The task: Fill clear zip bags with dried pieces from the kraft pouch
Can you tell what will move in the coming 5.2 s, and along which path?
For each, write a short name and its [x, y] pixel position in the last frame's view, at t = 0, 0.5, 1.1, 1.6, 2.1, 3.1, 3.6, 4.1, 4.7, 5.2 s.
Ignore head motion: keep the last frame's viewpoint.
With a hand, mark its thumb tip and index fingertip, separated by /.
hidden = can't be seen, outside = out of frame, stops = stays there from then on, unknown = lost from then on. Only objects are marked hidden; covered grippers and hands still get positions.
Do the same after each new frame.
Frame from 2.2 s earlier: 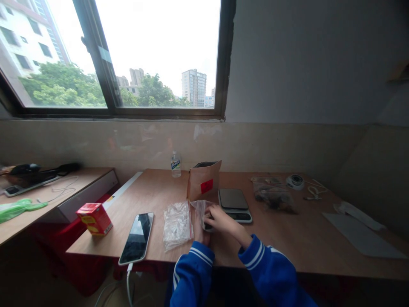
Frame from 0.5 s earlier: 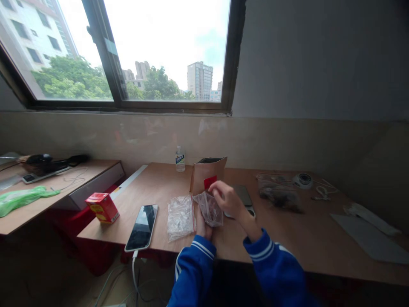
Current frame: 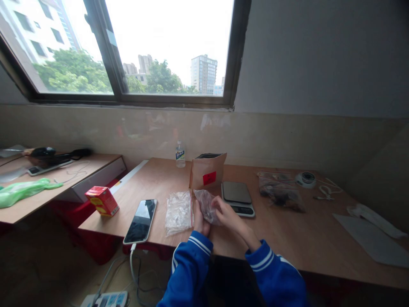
clear zip bag: [206, 206] [217, 200] [218, 205] [216, 206] [210, 203] [212, 202] [228, 201] [230, 205] [193, 189] [184, 209]
left hand: [199, 199]/[209, 196] [209, 205]/[210, 195] [209, 212]/[207, 194] [207, 212]/[202, 194] [205, 210]/[200, 194] [205, 207]/[202, 195] [218, 198]/[221, 197] [215, 205]/[215, 201] [178, 192]/[176, 187] [177, 199]/[169, 192]
right hand: [215, 210]/[212, 206] [215, 198]/[209, 198] [212, 209]/[209, 209] [213, 215]/[212, 208] [226, 177]/[229, 171] [222, 180]/[220, 179] [231, 196]/[228, 197] unknown

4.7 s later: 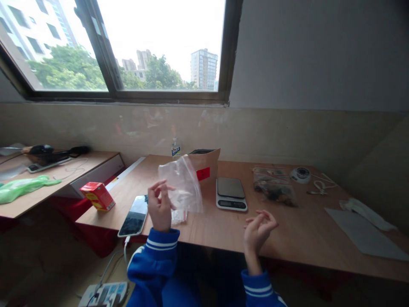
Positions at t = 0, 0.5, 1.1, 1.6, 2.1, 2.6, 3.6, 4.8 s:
clear zip bag: [182, 184] [177, 204] stops
clear zip bag: [277, 191] [277, 191] [277, 190] [284, 200] [227, 247] [212, 220] [229, 204] [200, 186]
left hand: [167, 187]/[166, 183] [170, 195]/[163, 188] [188, 208]/[185, 198] [190, 206]/[190, 201] [224, 225]/[219, 233] [210, 212]/[217, 221] [216, 212]/[216, 221] [194, 188]/[200, 188]
right hand: [259, 212]/[262, 213] [268, 220]/[272, 216] [264, 198]/[266, 191] [278, 203]/[279, 198] [235, 210]/[231, 204] [214, 219]/[213, 219] [248, 205]/[249, 208] [227, 201]/[222, 193]

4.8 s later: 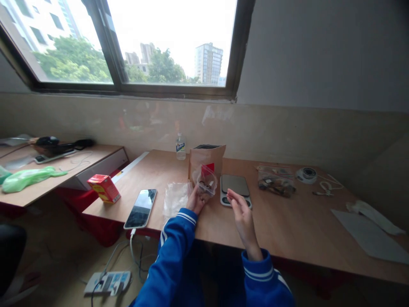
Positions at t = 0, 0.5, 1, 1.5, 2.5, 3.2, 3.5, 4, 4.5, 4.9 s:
clear zip bag: [205, 182] [200, 185] [199, 186] [200, 186] [201, 185] [200, 187] [200, 186] [199, 187] [198, 186] [196, 183]
bunch of dark dried slices: hidden hidden [201, 188] [201, 187] [205, 173] [209, 146] [210, 149] [208, 148] hidden hidden
right hand: [233, 198]/[228, 191] [202, 190]/[196, 183] [204, 194]/[203, 187] [203, 191]/[198, 189] [211, 172]/[212, 172] [207, 148]/[210, 147] [206, 151]/[208, 148] [210, 148]/[209, 148] [205, 154]/[209, 142] [199, 181]/[195, 184]

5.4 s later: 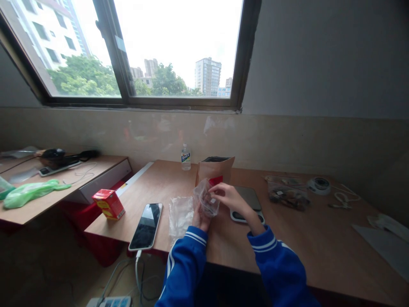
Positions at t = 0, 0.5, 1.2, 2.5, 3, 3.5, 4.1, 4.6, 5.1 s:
clear zip bag: [206, 198] [206, 198] [220, 197] [217, 197] [212, 195] [210, 194] stops
brown dried slices: hidden hidden hidden [230, 194] [226, 186] [222, 152] [216, 160] hidden hidden
left hand: [202, 200]/[205, 194] [202, 199]/[204, 195] [213, 209]/[211, 191] [207, 203]/[206, 194] [205, 202]/[205, 195] [202, 202]/[205, 195] stops
right hand: [211, 195]/[209, 193] [223, 166]/[217, 163] [222, 208]/[216, 204] [227, 198]/[227, 193] [231, 185]/[227, 184] [217, 154]/[222, 150] [219, 164]/[217, 160] [224, 187]/[218, 190] [215, 205]/[213, 203]

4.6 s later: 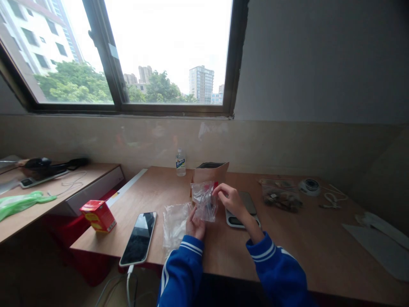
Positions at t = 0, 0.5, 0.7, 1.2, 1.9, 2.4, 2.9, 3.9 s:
clear zip bag: [204, 201] [203, 202] [204, 202] [204, 202] [199, 201] [199, 200] [213, 205] [263, 239]
small dried piece: hidden hidden [215, 187] hidden hidden [224, 163] hidden hidden
left hand: [195, 209]/[199, 199] [195, 209]/[198, 200] [195, 209]/[198, 202] [195, 209]/[198, 202] [192, 209]/[195, 200] [192, 209]/[195, 201] [201, 209]/[204, 200] [258, 230]/[253, 232]
right hand: [219, 193]/[213, 197] [211, 211]/[208, 210] [217, 186]/[215, 186] [225, 189]/[221, 183] [220, 205]/[215, 202] [226, 167]/[222, 163] [225, 200]/[226, 190] [283, 227]/[263, 224]

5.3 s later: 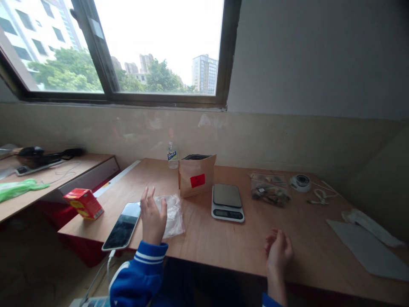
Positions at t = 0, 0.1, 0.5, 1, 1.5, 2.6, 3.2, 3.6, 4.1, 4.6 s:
clear zip bag: [172, 214] [174, 215] [164, 212] [167, 213] stops
clear zip bag: [270, 193] [270, 193] [271, 191] [266, 196] [213, 222] [201, 207] [229, 224] [198, 202] [194, 200] [199, 199]
left hand: [165, 200]/[156, 190] [170, 201]/[164, 190] [179, 218]/[178, 209] [177, 211]/[181, 214] [197, 223]/[203, 220] [203, 216]/[203, 229] [202, 215]/[207, 218] [194, 197]/[203, 196] [188, 202]/[194, 196] [194, 203]/[193, 192]
right hand: [278, 228]/[272, 230] [276, 227]/[270, 229] [259, 200]/[259, 198] [262, 202]/[261, 203] [233, 213]/[234, 209] [204, 222]/[204, 225] [246, 216]/[247, 219] [227, 192]/[227, 187] [197, 202]/[192, 196] [195, 201]/[204, 190]

